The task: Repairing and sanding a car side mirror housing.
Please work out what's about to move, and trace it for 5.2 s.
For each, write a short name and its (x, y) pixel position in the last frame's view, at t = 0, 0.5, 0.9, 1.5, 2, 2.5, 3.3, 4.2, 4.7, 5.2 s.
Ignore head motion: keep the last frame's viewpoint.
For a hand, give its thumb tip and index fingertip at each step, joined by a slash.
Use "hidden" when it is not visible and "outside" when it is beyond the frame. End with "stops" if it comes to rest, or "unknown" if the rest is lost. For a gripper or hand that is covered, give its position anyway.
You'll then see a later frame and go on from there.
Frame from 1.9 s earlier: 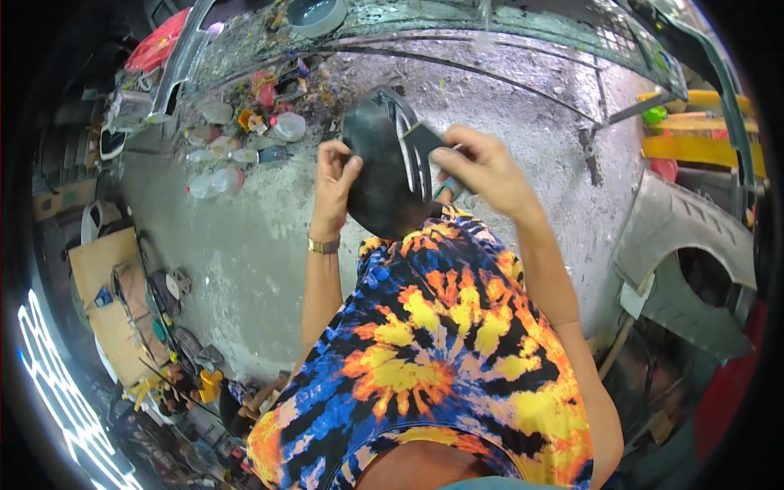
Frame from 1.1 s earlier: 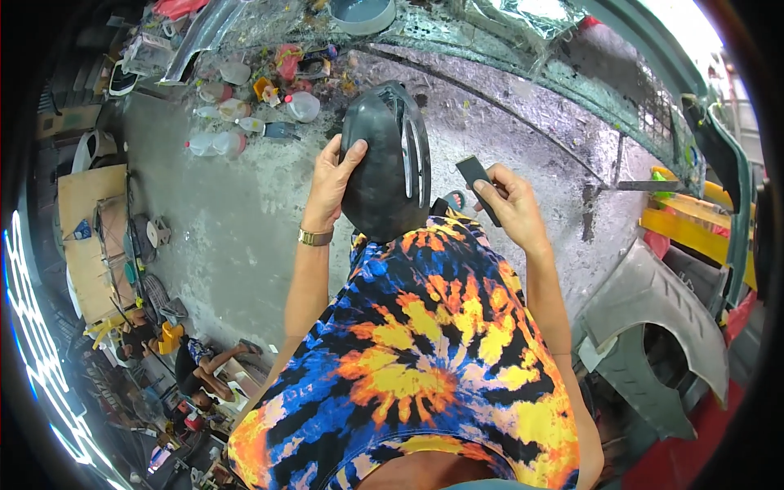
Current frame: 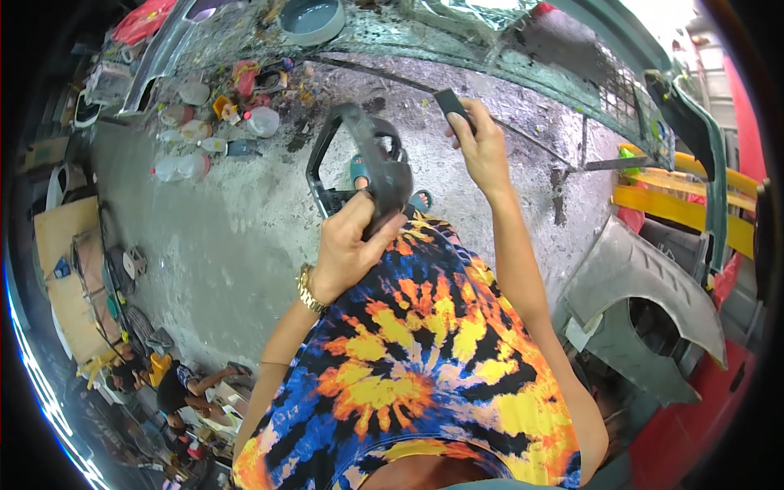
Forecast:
black side mirror housing: (364, 165) (404, 201) (404, 195) (368, 145) (361, 175) (369, 173) (383, 172) (399, 178) stops
folded dark sandpaper: (454, 111) (480, 132) (481, 150) (511, 187) (428, 194) (419, 194) (420, 191) (432, 197) stops
left hand: (401, 219)/(386, 212) (414, 257)/(418, 250) (420, 258)/(425, 249) (360, 198)/(358, 174) (303, 143)/(333, 142) (331, 134)/(353, 139) (365, 127)/(377, 141) (389, 129)/(397, 143) (382, 129)/(391, 143) (398, 129)/(404, 144)
right hand: (455, 115)/(456, 108) (480, 138)/(479, 130) (481, 150)/(477, 151) (512, 180)/(506, 179) (436, 201)/(441, 197) (423, 200)/(432, 198) (420, 198)/(428, 193) (443, 194)/(450, 196) (445, 191)/(453, 198) (438, 195)/(449, 196)

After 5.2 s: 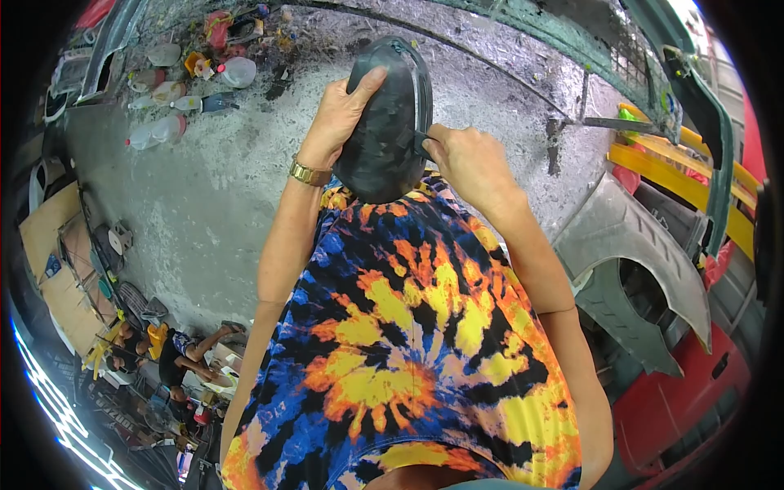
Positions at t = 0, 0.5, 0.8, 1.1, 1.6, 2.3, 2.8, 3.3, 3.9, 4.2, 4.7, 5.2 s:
folded dark sandpaper: (424, 143) (426, 143) (426, 147) (427, 153) (425, 152) (477, 149) (433, 158) (426, 148) (418, 154) (421, 153) (426, 158) (426, 165)
left hand: (382, 71)/(390, 88) (383, 72)/(390, 90) (375, 78)/(384, 96) (378, 80)/(385, 98) (371, 82)/(380, 101) (327, 79)/(353, 84) (339, 78)/(358, 88) (350, 78)/(364, 94) (368, 79)/(377, 94) (392, 86)/(394, 104) (396, 90)/(399, 105) (385, 87)/(388, 105)
right hand: (431, 145)/(443, 147) (433, 148)/(440, 144) (430, 150)/(433, 144) (426, 153)/(429, 145) (422, 156)/(428, 149) (485, 158)/(490, 156) (444, 170)/(452, 166) (434, 160)/(440, 155) (422, 159)/(429, 154) stops

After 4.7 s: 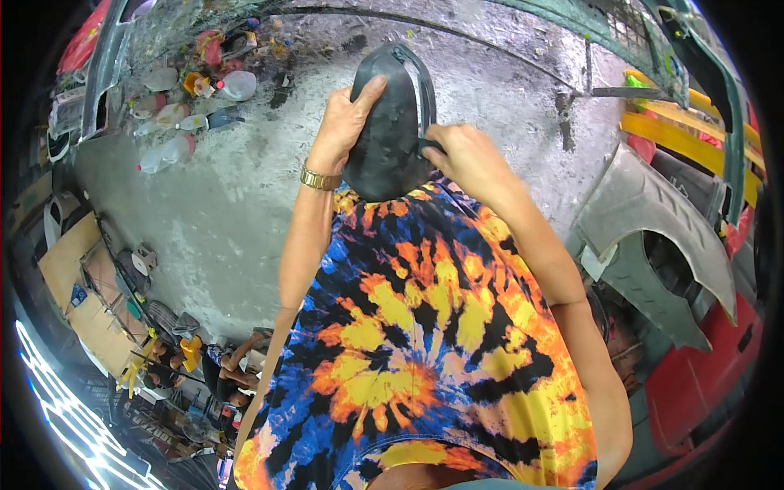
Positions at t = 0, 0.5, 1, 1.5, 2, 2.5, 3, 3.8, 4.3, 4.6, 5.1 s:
black side mirror housing: (390, 122) (387, 129) (386, 126) (359, 119) (355, 119) (356, 121) (356, 121) (362, 117) (374, 122) (377, 126) (376, 130)
folded dark sandpaper: (429, 147) (429, 154) (427, 151) (518, 107) (397, 204) (426, 143) (407, 147) (407, 142) (416, 142) stops
left hand: (386, 81)/(392, 97) (374, 81)/(382, 98) (371, 79)/(381, 97) (290, 83)/(330, 76) (291, 78)/(330, 77) (292, 78)/(327, 75) (297, 77)/(328, 78) (328, 74)/(350, 84) (346, 73)/(362, 89) (349, 77)/(366, 93) (345, 80)/(364, 96)
right hand: (434, 153)/(437, 143) (429, 151)/(433, 144) (428, 153)/(433, 148) (519, 129)/(519, 118) (418, 214)/(410, 190) (431, 162)/(439, 147) (416, 156)/(429, 153) (418, 149)/(431, 140) (429, 147)/(439, 147) (425, 147)/(435, 146) (422, 147)/(432, 146)

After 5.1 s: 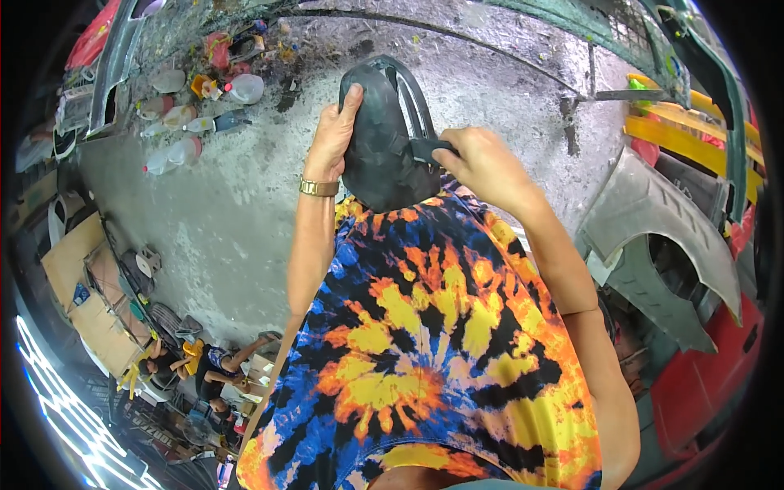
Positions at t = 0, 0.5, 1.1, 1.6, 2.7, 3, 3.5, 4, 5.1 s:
black side mirror housing: (388, 134) (387, 133) (386, 135) (385, 135) (332, 124) (338, 124) (339, 130) (336, 132) (333, 148)
folded dark sandpaper: (430, 151) (427, 149) (420, 146) (423, 152) (378, 189) (356, 193) (505, 122) (483, 138) (414, 116)
left hand: (358, 83)/(376, 100) (356, 86)/(373, 101) (355, 88)/(373, 104) (350, 81)/(369, 98) (268, 94)/(307, 90) (275, 94)/(313, 91) (268, 97)/(305, 93) (301, 121)/(321, 118) (301, 167)/(285, 133)
right hand: (435, 152)/(444, 151) (428, 149)/(435, 146) (429, 151)/(439, 151) (448, 158)/(459, 153) (427, 195)/(423, 167) (400, 222)/(392, 199) (500, 149)/(490, 127) (486, 163)/(478, 137) (419, 114)/(400, 128)

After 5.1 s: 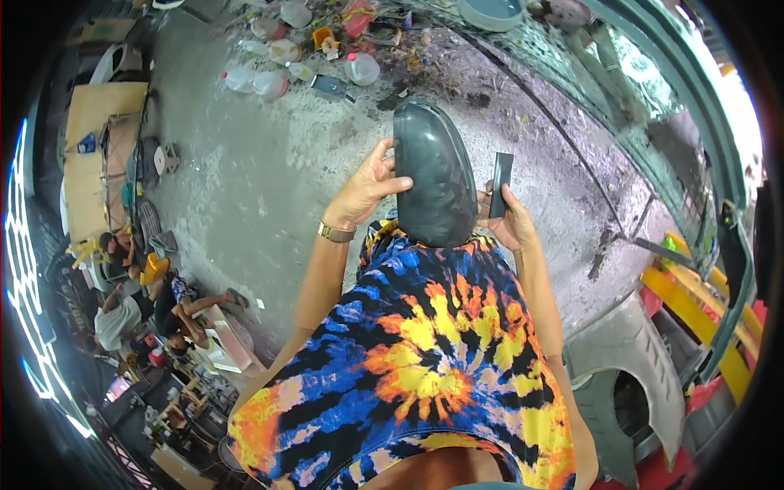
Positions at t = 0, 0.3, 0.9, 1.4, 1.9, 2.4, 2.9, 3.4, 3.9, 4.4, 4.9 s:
black side mirror housing: (434, 174) (438, 168) (443, 168) (449, 166) (434, 160) (410, 189) (406, 207) (410, 208) (418, 210) (432, 210) (433, 210)
folded dark sandpaper: (501, 185) (511, 179) (517, 180) (523, 180) (500, 186) (460, 202) (450, 217) (442, 217) (451, 227) (460, 229) (461, 229)
left hand: (411, 174)/(407, 139) (401, 148)/(407, 150) (416, 171)/(416, 152) (415, 153)/(420, 145) (408, 124)/(417, 128) (388, 150)/(398, 160) (378, 170)/(391, 186) (387, 172)/(396, 188) (404, 172)/(400, 193) (423, 173)/(415, 192) (431, 173)/(420, 192)
right hand: (506, 186)/(486, 188) (518, 180)/(498, 182) (523, 179)/(501, 181) (529, 181)/(508, 182) (504, 188)/(491, 183) (461, 213)/(463, 210) (453, 225)/(458, 217) (445, 221)/(449, 215) (454, 233)/(463, 233) (462, 232)/(462, 228) (466, 234)/(467, 232)

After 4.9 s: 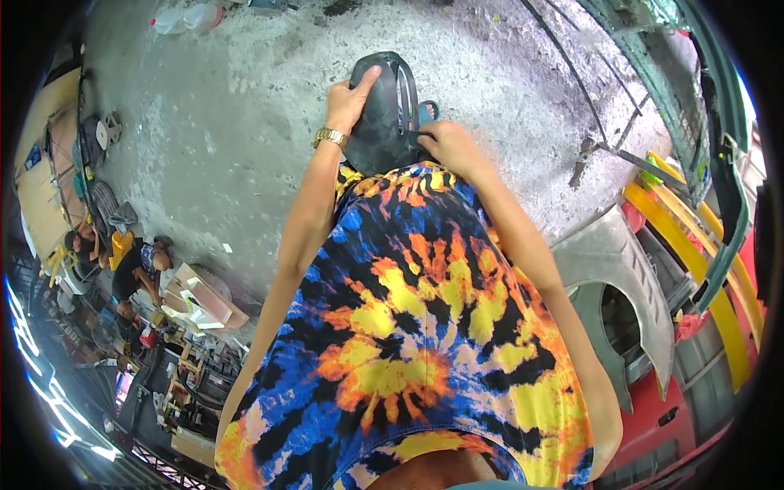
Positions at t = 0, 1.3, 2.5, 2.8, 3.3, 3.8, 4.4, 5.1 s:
black side mirror housing: (382, 114) (380, 113) (327, 80) (287, 121) (205, 206) (198, 222) (344, 119) (348, 118)
folded dark sandpaper: (420, 134) (417, 138) (500, 123) (534, 137) (531, 115) (503, 115) (412, 119) (396, 133)
left hand: (376, 69)/(365, 94) (373, 71)/(362, 97) (233, 84)/(284, 77) (214, 99)/(231, 109) (187, 147)/(197, 155) (175, 155)/(187, 160) (299, 85)/(316, 98) (317, 85)/(325, 105)
right hand: (427, 140)/(428, 136) (423, 142)/(420, 136) (508, 148)/(490, 131) (534, 156)/(511, 135) (531, 122)/(512, 97) (500, 111)/(496, 100) (416, 123)/(417, 128) (398, 141)/(406, 130)

